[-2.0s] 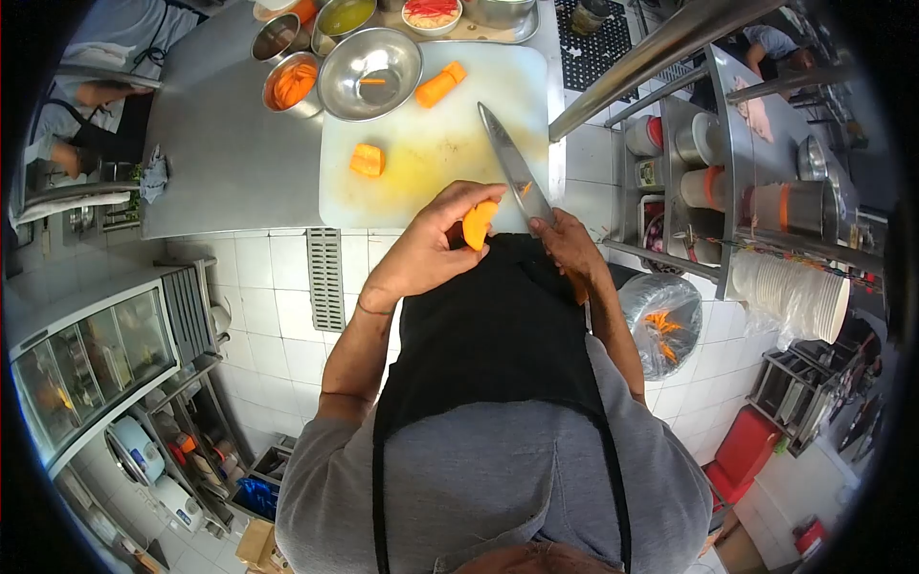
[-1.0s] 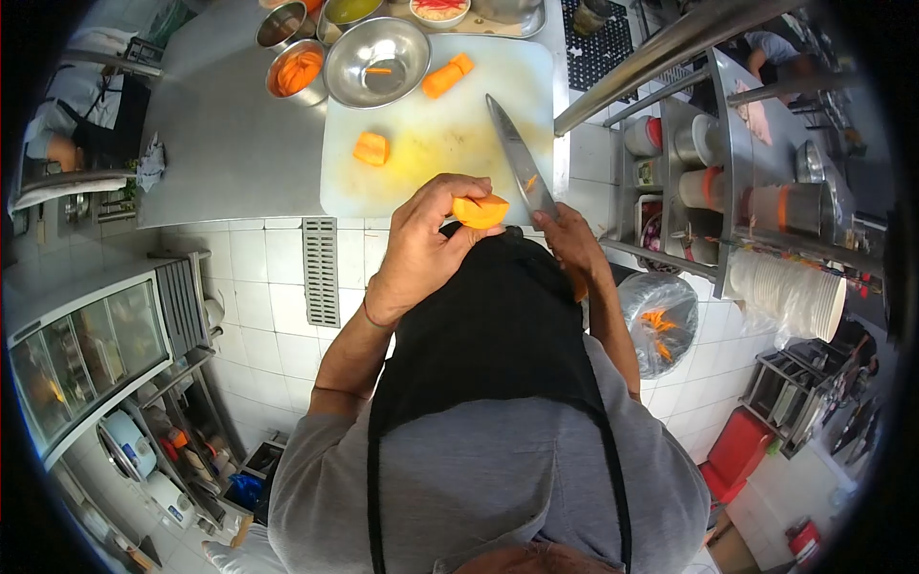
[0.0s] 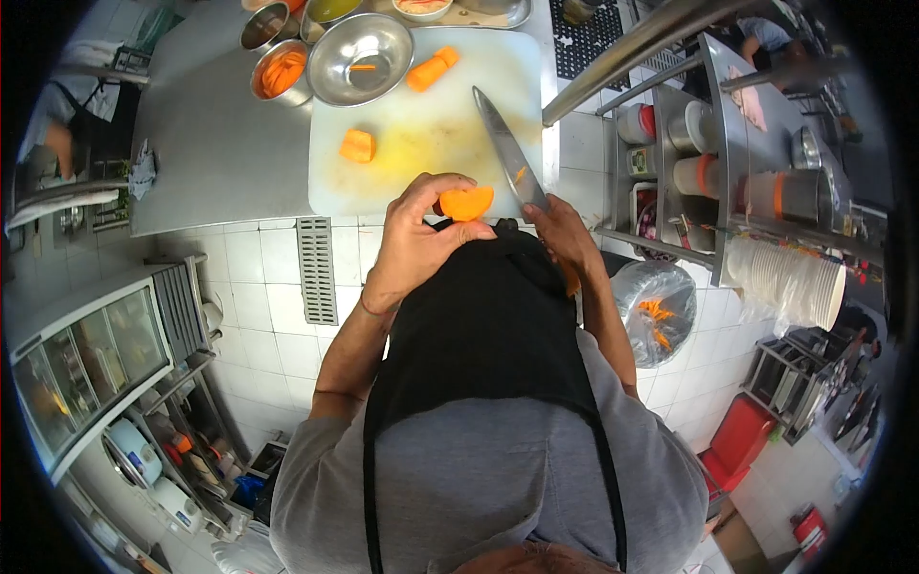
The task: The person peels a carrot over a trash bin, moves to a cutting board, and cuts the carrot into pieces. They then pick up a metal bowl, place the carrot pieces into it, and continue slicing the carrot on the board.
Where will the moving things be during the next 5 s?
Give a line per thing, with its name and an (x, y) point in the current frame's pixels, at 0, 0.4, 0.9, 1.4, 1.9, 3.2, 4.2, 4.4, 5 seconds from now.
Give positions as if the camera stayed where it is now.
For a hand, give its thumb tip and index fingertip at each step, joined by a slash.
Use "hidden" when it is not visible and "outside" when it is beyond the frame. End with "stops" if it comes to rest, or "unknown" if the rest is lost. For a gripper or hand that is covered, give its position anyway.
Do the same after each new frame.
chef's knife with orange handle: (521, 175) (533, 196) (519, 210) (508, 203) (508, 203) (506, 221) (536, 210) (505, 209) (497, 197)
notched half-round carrot chunk: (467, 202) (481, 173) stops
left hand: (489, 234)/(469, 187) (500, 192)/(479, 160) (474, 194)/(469, 159) (471, 189)/(474, 158) (476, 192)/(471, 162) (474, 190)/(473, 161) (472, 190)/(473, 160) (468, 190)/(474, 160) (469, 190)/(481, 158)
right hand: (526, 204)/(536, 218) (538, 228)/(545, 240) (529, 245)/(539, 254) (516, 236)/(527, 247) (520, 235)/(531, 239) (513, 257)/(525, 259) (529, 247)/(536, 254) (503, 240)/(507, 251) (494, 225)/(499, 243)

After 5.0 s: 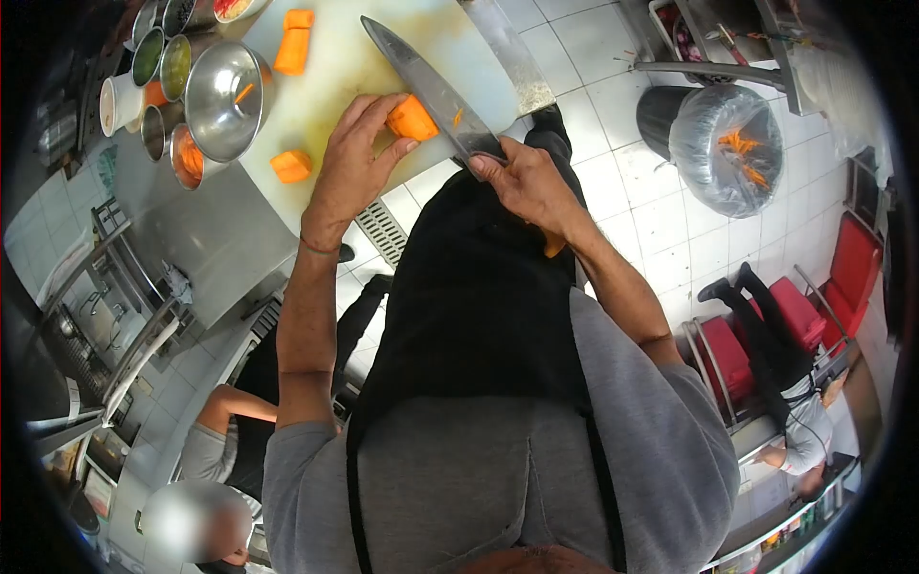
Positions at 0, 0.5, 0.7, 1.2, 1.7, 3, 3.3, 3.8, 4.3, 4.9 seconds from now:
chef's knife with orange handle: (459, 122) (458, 124) (459, 124) (463, 131) (465, 142) (469, 147) (481, 147) (483, 127) (456, 116) (436, 88)
notched half-round carrot chunk: (412, 119) (413, 120) (413, 119) (412, 120) (411, 119) (413, 116) (414, 115) (377, 115) (385, 120) (393, 127)
thin carrot sliver: hidden hidden hidden hidden hidden (434, 104) (446, 104) (452, 85) (431, 92) (407, 69)
left hand: (415, 141)/(405, 96) (412, 141)/(398, 100) (415, 141)/(395, 107) (413, 142)/(397, 106) (417, 141)/(401, 106) (414, 140)/(398, 108) (415, 143)/(398, 107) (395, 141)/(371, 112) (390, 102)/(398, 105) (363, 91)/(379, 97)
right hand: (471, 161)/(496, 171) (473, 162)/(494, 168) (474, 163)/(495, 169) (482, 168)/(504, 169) (477, 183)/(497, 184) (482, 188)/(500, 202) (493, 190)/(514, 204) (502, 174)/(523, 186) (495, 163)/(520, 157) (487, 133)/(515, 125)

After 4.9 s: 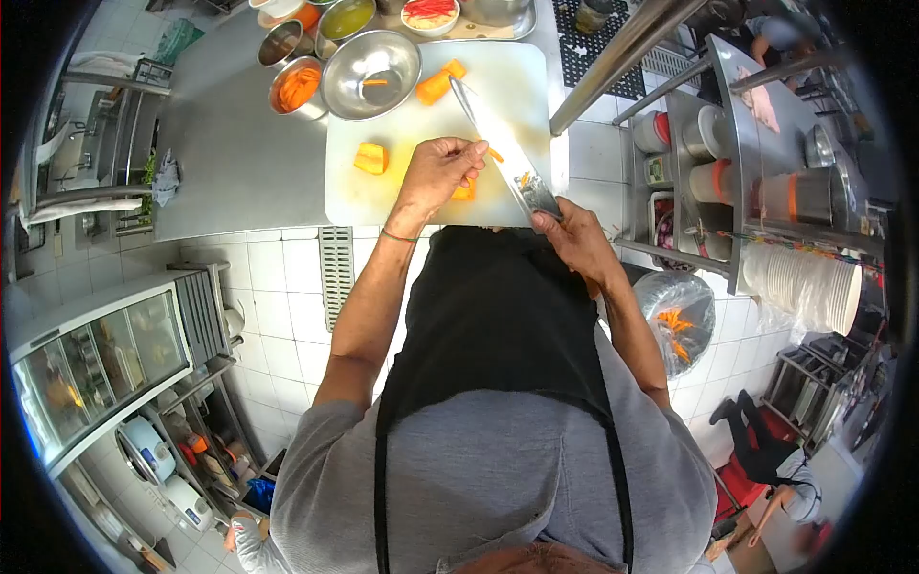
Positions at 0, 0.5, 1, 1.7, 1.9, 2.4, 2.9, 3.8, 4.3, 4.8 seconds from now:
chef's knife with orange handle: (520, 175) (527, 161) (531, 177) (516, 164) (511, 160) (508, 160) (509, 158) (511, 156) (512, 157) (522, 171)
notched half-round carrot chunk: (464, 187) (464, 187) (464, 187) (432, 206) (402, 216) (355, 217) (323, 213) (352, 216) (377, 216) (464, 192)
thin carrot sliver: (492, 154) (434, 130) (382, 78) stops
left hand: (485, 147)/(482, 157) (434, 119)/(436, 116) (442, 154)/(433, 149) (437, 224)/(414, 197) (410, 226)/(382, 206) (355, 221)/(332, 184) (356, 215)/(284, 190) (331, 235)/(329, 195) (353, 232)/(351, 182) (466, 196)/(465, 179)
right hand: (535, 217)/(548, 223) (533, 204)/(546, 215) (533, 206)/(547, 218) (511, 195)/(522, 214) (506, 190)/(519, 209) (500, 188)/(521, 208) (503, 185)/(523, 203) (507, 184)/(519, 207) (507, 184)/(520, 209) (518, 205)/(525, 226)

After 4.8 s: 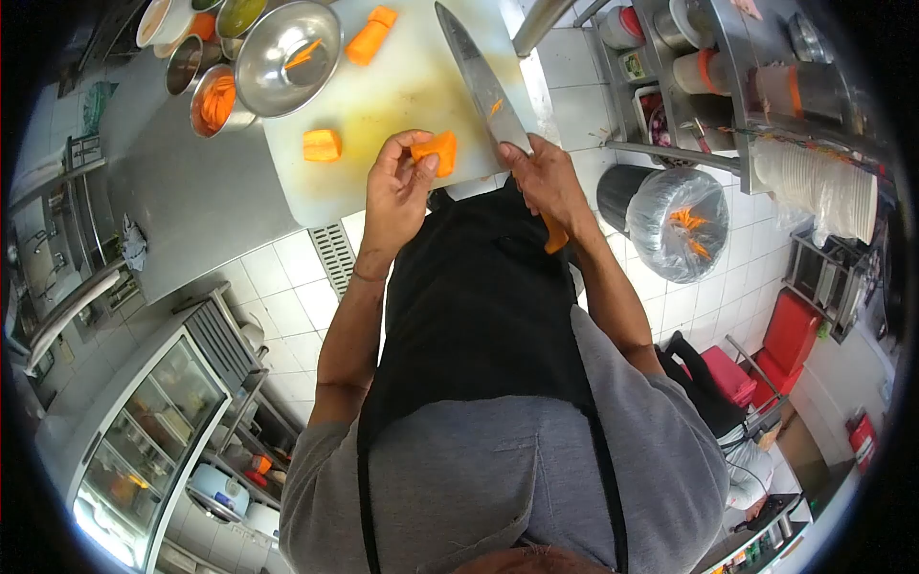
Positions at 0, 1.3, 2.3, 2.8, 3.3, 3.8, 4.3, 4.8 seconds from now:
chef's knife with orange handle: (495, 109) (489, 183) (486, 181) (510, 123) (494, 116) (506, 108) (503, 118) (473, 141)
notched half-round carrot chunk: (435, 152) (437, 143) (435, 142) (430, 143) (454, 176) (474, 210) (471, 201) (459, 212)
left hand: (438, 160)/(432, 139) (444, 159)/(432, 125) (447, 157)/(430, 125) (436, 160)/(417, 127) (476, 183)/(453, 161) (507, 243)/(473, 185) (488, 239)/(455, 171) (485, 242)/(452, 176)
right hand: (502, 150)/(515, 170) (508, 219)/(527, 227) (502, 213)/(518, 219) (527, 159)/(546, 166) (510, 148)/(531, 155) (526, 158)/(546, 162) (541, 226)/(582, 221) (529, 235)/(570, 228)

